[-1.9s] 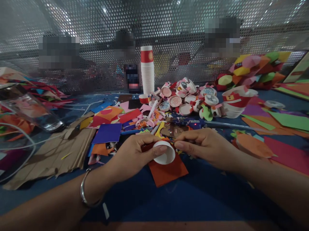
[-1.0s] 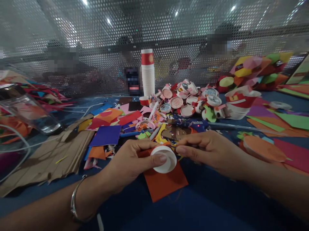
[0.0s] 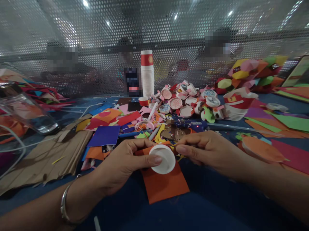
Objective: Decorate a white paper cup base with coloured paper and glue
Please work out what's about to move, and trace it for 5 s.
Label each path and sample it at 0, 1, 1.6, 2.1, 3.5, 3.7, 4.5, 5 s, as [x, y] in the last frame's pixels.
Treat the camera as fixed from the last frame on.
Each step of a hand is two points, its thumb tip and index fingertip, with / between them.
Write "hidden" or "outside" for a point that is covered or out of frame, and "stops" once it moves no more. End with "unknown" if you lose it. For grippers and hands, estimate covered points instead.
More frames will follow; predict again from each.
white paper cup base: [162, 159] [162, 157] [164, 161] [164, 161] [163, 164] [163, 163] [163, 163] [151, 144]
orange paper sheet: [165, 181] [165, 179] [166, 182] [165, 183] [159, 183] [160, 184] [157, 182] [155, 167]
thin glue applicator stick: [174, 146] [175, 145] [174, 147] [174, 147] [173, 150] [174, 150] [173, 149] [177, 133]
left hand: [165, 159]/[164, 150] [165, 157]/[164, 148] [168, 160]/[168, 153] [168, 162]/[168, 153] [168, 163]/[164, 152] [168, 163]/[161, 153] [168, 162]/[160, 154] [152, 136]/[149, 138]
right hand: [173, 147]/[179, 160] [175, 148]/[184, 161] [173, 150]/[182, 164] [174, 148]/[184, 164] [173, 152]/[182, 165] [174, 150]/[182, 164] [175, 150]/[181, 163] [177, 135]/[179, 146]

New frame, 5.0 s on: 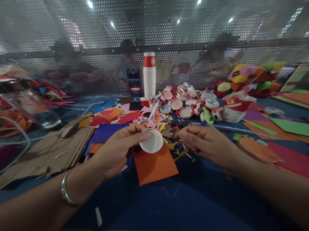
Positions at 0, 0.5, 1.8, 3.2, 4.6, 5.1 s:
white paper cup base: [152, 141] [146, 134] [150, 142] [159, 147] [145, 136] [145, 133]
orange paper sheet: [155, 162] [160, 147] [166, 144] [176, 145] [138, 122] [134, 125]
metal scissors with dark handles: hidden hidden hidden [199, 165] [179, 151] hidden
left hand: [153, 133]/[149, 135] [151, 135]/[152, 132] [163, 146]/[161, 136] [159, 141]/[160, 149] [145, 130]/[147, 131] [145, 136]/[144, 127]
right hand: [177, 132]/[179, 144] [171, 163]/[171, 159] [170, 173]/[162, 163] [194, 136]/[181, 136] [193, 159]/[192, 160] [176, 135]/[179, 141]

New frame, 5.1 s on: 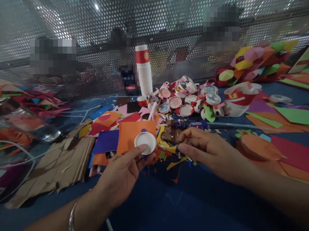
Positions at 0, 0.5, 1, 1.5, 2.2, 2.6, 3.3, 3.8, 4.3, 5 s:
white paper cup base: [145, 142] [149, 145] [155, 148] [155, 149] [154, 148] [155, 154] [150, 142] [158, 148] [157, 151] [156, 151]
orange paper sheet: [133, 135] [135, 137] [139, 140] [139, 140] [138, 137] [143, 147] [143, 135] [150, 138] [155, 143] [154, 145]
metal scissors with dark handles: hidden hidden hidden hidden hidden [180, 150] [182, 146] [190, 152] [189, 168] [187, 176]
left hand: [145, 145]/[144, 136] [156, 152]/[150, 144] [163, 156]/[154, 146] [158, 150]/[153, 143] [156, 146]/[155, 142] [156, 155]/[154, 147] [150, 148]/[145, 137] [160, 152]/[160, 150] [162, 154]/[163, 143] [160, 155]/[157, 147]
right hand: [177, 146]/[181, 147] [172, 142]/[175, 153] [169, 145]/[177, 156] [171, 142]/[176, 155] [176, 141]/[178, 156] [184, 154]/[181, 160] [186, 159]/[180, 153] [193, 165]/[189, 148] [194, 183]/[187, 158] [189, 197]/[183, 164]

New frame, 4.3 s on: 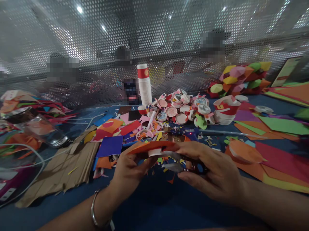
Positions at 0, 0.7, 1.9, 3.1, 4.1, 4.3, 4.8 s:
white paper cup base: [155, 153] [154, 153] [148, 143] [156, 150] [155, 150] [155, 151] [156, 153]
orange paper sheet: [153, 146] [152, 148] [137, 136] [141, 141] [140, 143] [140, 144] [140, 146]
metal scissors with dark handles: [180, 165] [178, 172] [168, 172] [169, 173] [169, 176] [169, 175] [171, 173]
left hand: [159, 155]/[160, 146] [158, 156]/[155, 150] [152, 147]/[151, 147] [159, 151]/[162, 152] [159, 153]/[164, 155] [160, 155]/[164, 157] [160, 156]/[164, 160]
right hand: [181, 174]/[177, 156] [177, 185]/[174, 161] [168, 172]/[165, 169] [172, 170]/[168, 173] [179, 172]/[171, 175] [179, 171]/[171, 174] [175, 166]/[171, 172]

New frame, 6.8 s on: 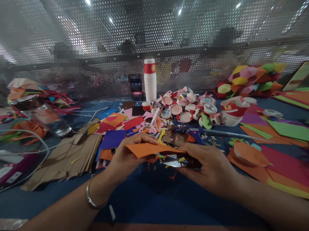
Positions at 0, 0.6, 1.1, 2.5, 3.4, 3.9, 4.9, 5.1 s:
white paper cup base: hidden [159, 151] hidden [154, 140] [165, 152] [164, 152] [159, 151] [158, 151]
orange paper sheet: [151, 150] [154, 145] [151, 140] [144, 129] [162, 139] [161, 138] [161, 140] [160, 141]
metal scissors with dark handles: [180, 162] [182, 161] [181, 161] [174, 144] [175, 156] [176, 155] hidden hidden
left hand: [159, 153]/[158, 145] [150, 146]/[158, 140] [151, 142]/[152, 141] [145, 134]/[149, 137] [157, 144]/[161, 147] [159, 145]/[164, 148] [160, 147]/[156, 151] [159, 147]/[154, 153]
right hand: [179, 162]/[180, 162] [180, 161]/[180, 159] [179, 163]/[177, 156] [175, 152]/[179, 152] [176, 156]/[181, 159] [178, 156]/[180, 158] [177, 155]/[183, 162] [177, 156]/[185, 163]

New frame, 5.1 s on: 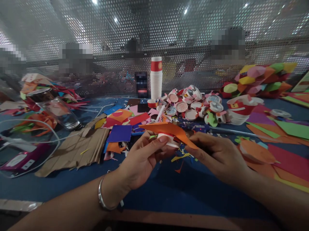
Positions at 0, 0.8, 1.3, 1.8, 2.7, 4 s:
white paper cup base: [168, 141] [166, 141] [165, 141] [164, 141] [150, 126] [164, 145]
orange paper sheet: [169, 131] [172, 133] [172, 134] [175, 137] [159, 119] [162, 127]
left hand: [169, 137]/[163, 143] [170, 138]/[163, 138] [170, 138]/[158, 136] [170, 138]/[159, 134] [158, 124]/[142, 116] [174, 144]/[169, 137]
right hand: [185, 147]/[192, 154] [185, 146]/[197, 156] [184, 146]/[190, 152] [183, 146]/[187, 149] [186, 144]/[196, 156] [176, 150]/[179, 152]

